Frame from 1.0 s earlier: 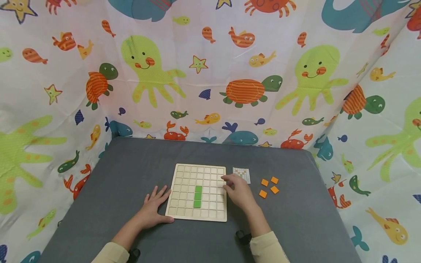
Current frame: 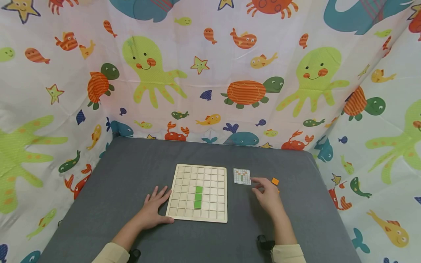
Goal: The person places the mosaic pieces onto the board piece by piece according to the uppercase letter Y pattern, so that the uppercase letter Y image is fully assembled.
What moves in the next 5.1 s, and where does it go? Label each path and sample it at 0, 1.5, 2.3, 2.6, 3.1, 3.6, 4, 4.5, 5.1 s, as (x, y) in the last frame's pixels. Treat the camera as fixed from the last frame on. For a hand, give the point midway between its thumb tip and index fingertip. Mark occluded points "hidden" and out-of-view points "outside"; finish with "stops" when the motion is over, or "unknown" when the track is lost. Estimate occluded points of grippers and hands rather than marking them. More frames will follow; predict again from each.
orange square mosaic tile: hidden (275, 195) (269, 188) (260, 184) (245, 180) (231, 180) (222, 178) (210, 176) (196, 173)
right hand: (252, 183) (275, 193) (269, 188) (261, 185) (246, 181) (232, 180) (223, 178) (211, 176) (198, 172)

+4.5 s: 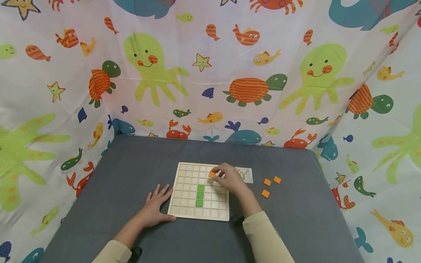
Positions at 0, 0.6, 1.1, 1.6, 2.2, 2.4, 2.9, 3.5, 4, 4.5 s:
orange square mosaic tile: (212, 175) (198, 171) (190, 172) stops
right hand: (213, 174) (200, 171) (192, 171) (190, 173) (196, 168) (200, 169) (210, 170) (222, 169) (236, 169) (249, 170)

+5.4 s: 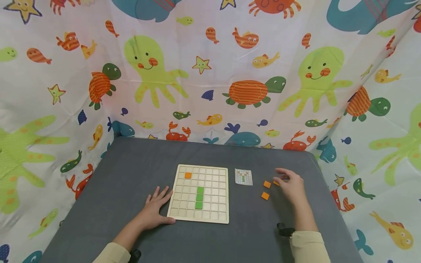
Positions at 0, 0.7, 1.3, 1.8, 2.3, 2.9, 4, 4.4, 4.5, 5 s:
orange square mosaic tile: (276, 183) (276, 183) (277, 182) (274, 178) (267, 175) (255, 173) (237, 173) (231, 172) (230, 172) (222, 173)
right hand: (275, 173) (279, 181) (277, 182) (275, 178) (267, 174) (257, 172) (238, 172) (232, 172) (230, 172) (222, 173)

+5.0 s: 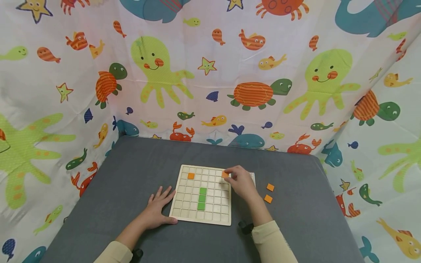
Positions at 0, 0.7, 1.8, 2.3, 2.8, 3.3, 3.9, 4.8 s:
orange square mosaic tile: (225, 175) (213, 176) (198, 184) stops
right hand: (226, 175) (214, 176) (199, 184) (198, 183) (205, 176) (224, 174) (249, 177) (273, 186)

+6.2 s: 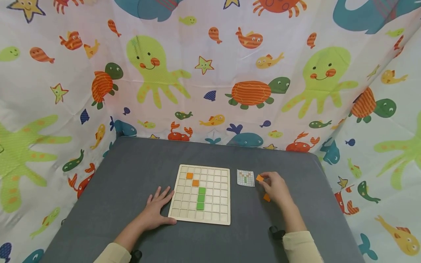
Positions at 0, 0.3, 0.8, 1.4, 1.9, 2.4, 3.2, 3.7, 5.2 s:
orange square mosaic tile: (260, 178) (250, 178) (239, 177) (229, 177) (221, 179) (212, 181) (210, 184) stops
right hand: (261, 179) (251, 178) (241, 177) (231, 178) (222, 179) (213, 181) (211, 183) (218, 180) (256, 187)

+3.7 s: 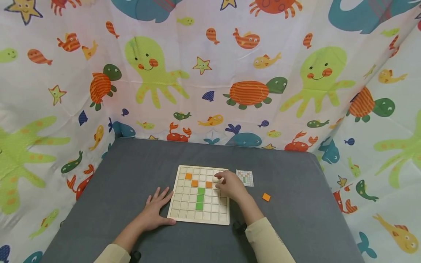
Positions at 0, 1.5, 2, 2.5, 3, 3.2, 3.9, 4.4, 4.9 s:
orange square mosaic tile: (266, 197) (266, 197) (266, 197) (266, 197) (261, 193) (252, 188) (222, 177) (217, 178) hidden
right hand: (217, 180) (255, 186) (265, 193) (268, 197) (262, 193) (253, 188) (223, 176) (218, 178) unknown

